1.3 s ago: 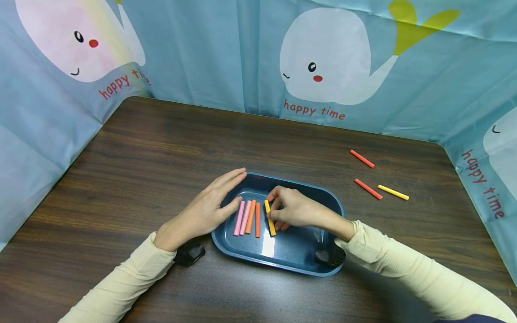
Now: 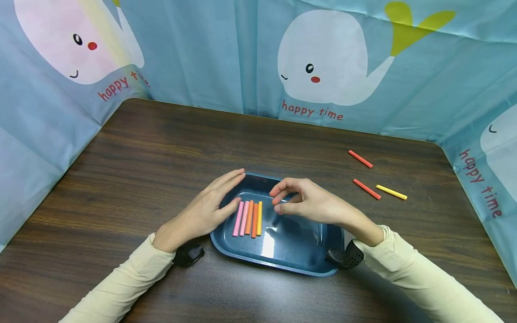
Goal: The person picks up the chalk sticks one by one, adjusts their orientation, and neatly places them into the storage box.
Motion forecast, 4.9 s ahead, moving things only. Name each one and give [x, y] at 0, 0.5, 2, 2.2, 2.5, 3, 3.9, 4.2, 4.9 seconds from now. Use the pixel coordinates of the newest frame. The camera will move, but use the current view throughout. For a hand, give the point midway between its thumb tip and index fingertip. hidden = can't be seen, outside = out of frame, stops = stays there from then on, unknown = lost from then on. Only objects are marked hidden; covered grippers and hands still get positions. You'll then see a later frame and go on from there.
right hand: [268, 204] [278, 199] [331, 182] [335, 182] [344, 182] [356, 180] [374, 185] [379, 186] [381, 188]

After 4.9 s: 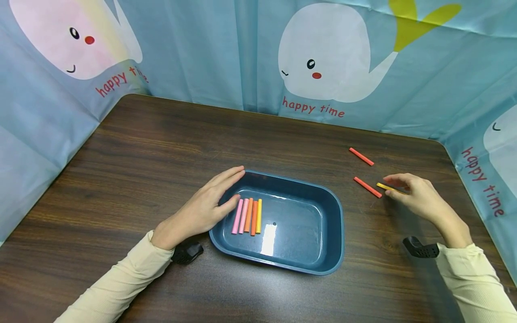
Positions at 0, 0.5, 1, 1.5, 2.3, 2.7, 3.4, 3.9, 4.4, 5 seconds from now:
yellow chalk stick: [392, 190] [392, 190] [392, 188] [388, 186] [375, 188] [369, 188] [356, 191] [343, 191] [330, 188] [311, 190]
right hand: [382, 186] [381, 189] [383, 187] [381, 184] [369, 184] [363, 184] [349, 186] [335, 186] [321, 182] [304, 184]

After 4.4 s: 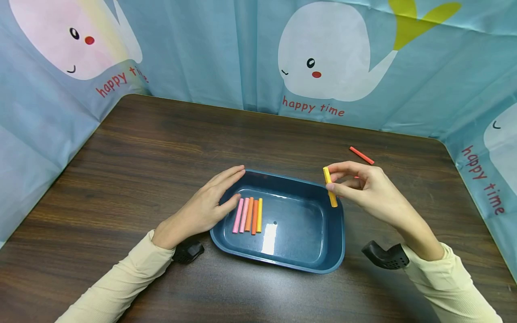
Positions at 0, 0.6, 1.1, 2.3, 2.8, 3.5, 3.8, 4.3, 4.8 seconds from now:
yellow chalk stick: [330, 187] [311, 189] [296, 193] [273, 209] [270, 214] [265, 217] stops
right hand: [322, 181] [304, 183] [287, 188] [264, 205] [262, 209] [262, 207] [263, 207] [269, 205] [278, 200]

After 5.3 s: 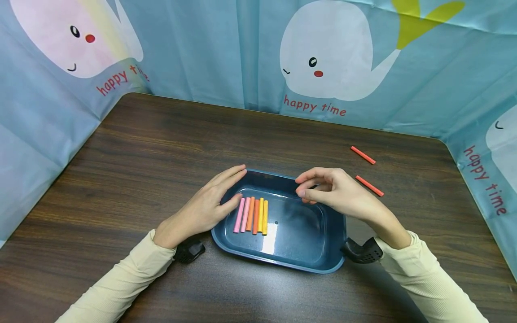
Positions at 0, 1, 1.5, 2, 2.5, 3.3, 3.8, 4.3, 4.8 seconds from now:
right hand: [293, 190] [329, 183] [346, 177] [355, 177] [356, 181] [360, 183] [362, 182] [361, 180] [357, 178]

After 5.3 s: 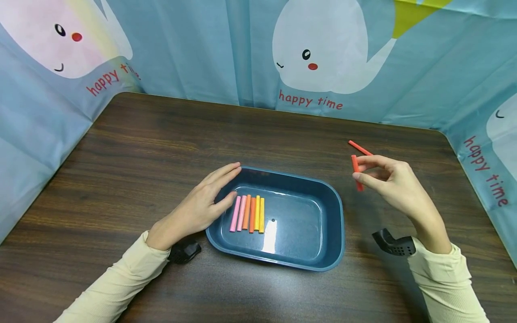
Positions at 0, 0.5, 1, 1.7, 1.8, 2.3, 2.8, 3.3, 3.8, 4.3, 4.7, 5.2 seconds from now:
red chalk stick: [357, 173] [354, 174] [343, 181] [325, 191] [322, 192] [308, 194] [295, 193] [278, 201] [271, 204] [268, 209] [269, 217] [265, 217]
right hand: [352, 170] [348, 171] [336, 178] [318, 188] [316, 188] [302, 190] [288, 190] [270, 196] [264, 200] [263, 205] stops

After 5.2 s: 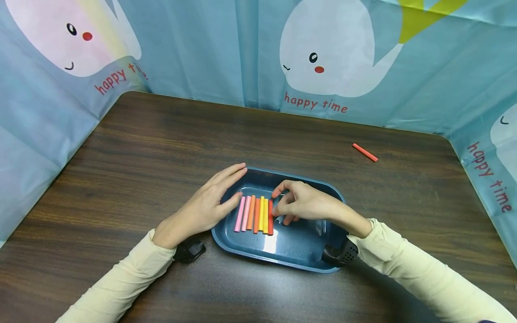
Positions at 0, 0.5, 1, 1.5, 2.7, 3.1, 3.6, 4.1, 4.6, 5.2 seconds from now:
right hand: [268, 206] [269, 203] [289, 188] [317, 172] [350, 155] [355, 152] stops

